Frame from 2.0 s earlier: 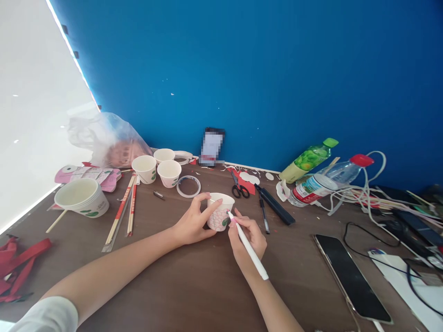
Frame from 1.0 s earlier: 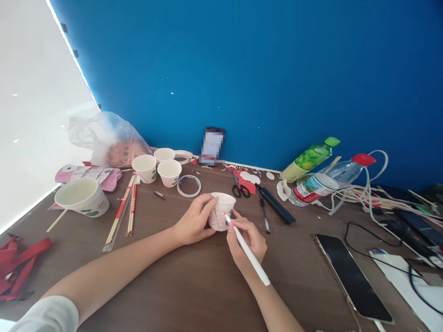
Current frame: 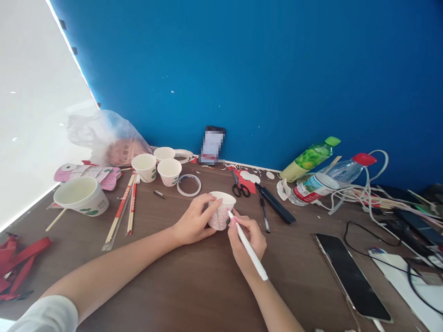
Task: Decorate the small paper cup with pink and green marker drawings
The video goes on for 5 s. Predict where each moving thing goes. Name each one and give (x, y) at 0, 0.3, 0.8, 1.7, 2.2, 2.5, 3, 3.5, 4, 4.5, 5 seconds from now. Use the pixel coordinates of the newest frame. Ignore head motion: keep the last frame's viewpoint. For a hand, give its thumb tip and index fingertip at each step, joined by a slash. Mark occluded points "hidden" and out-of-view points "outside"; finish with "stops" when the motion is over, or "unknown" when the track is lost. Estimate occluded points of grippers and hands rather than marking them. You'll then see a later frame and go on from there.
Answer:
white marker with pink tip: (247, 245) (250, 245) (252, 247) (240, 250) (239, 248) (242, 247) (246, 249) (244, 245) (249, 245) (254, 231) (243, 229)
left hand: (215, 222)/(221, 200) (214, 221)/(221, 200) (212, 224)/(222, 199) (220, 224)/(223, 200) (218, 223)/(223, 200) (219, 223)/(223, 200) (218, 223)/(223, 200) (219, 223)/(223, 200) (219, 224)/(223, 201) (213, 222)/(211, 187) (216, 224)/(208, 186)
right hand: (231, 223)/(232, 220) (233, 221)/(234, 221) (236, 222)/(236, 222) (225, 227)/(224, 226) (226, 224)/(224, 222) (228, 224)/(228, 222) (231, 224)/(231, 223) (229, 223)/(229, 221) (233, 221)/(235, 219) (244, 212)/(241, 207) (225, 217)/(237, 200)

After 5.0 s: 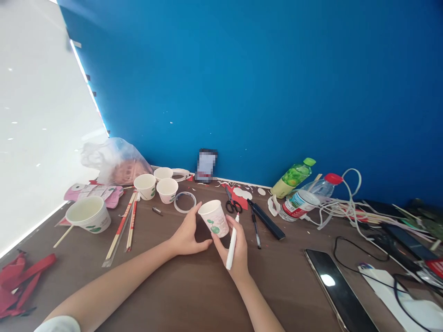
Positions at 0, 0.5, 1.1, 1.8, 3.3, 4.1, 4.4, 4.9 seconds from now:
small paper cup covered in pink drawings: (214, 219) (206, 222) (146, 198) (87, 202) hidden hidden hidden hidden
white marker with pink tip: (233, 243) (227, 243) (240, 238) (240, 236) (232, 237) (253, 245) stops
small white paper cup with green print: (145, 186) (145, 186) (145, 186) (145, 186) (212, 214) (217, 222) stops
left hand: (209, 240)/(201, 204) (206, 227)/(200, 208) (153, 204)/(148, 202) (98, 204)/(91, 205) (218, 227)/(207, 195) (222, 239)/(214, 197) (224, 239)/(218, 201) (224, 237)/(219, 202)
right hand: (217, 233)/(227, 216) (213, 236)/(220, 218) (231, 225)/(232, 219) (228, 228)/(229, 221) (215, 229)/(221, 218) (234, 226)/(233, 238) (230, 224)/(232, 243) (228, 224)/(231, 243)

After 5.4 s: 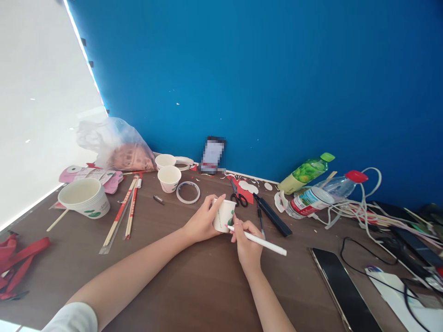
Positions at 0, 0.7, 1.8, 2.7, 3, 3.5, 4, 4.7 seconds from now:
white marker with pink tip: (258, 240) (257, 239) (261, 239) (259, 238) (259, 237) (259, 236) (257, 235) (249, 249)
right hand: (235, 218)/(236, 237) (233, 219)/(239, 240) (241, 217)/(240, 233) (239, 217)/(239, 234) (238, 218)/(239, 234) (236, 219)/(239, 236) (232, 219)/(238, 238) (229, 223)/(230, 227)

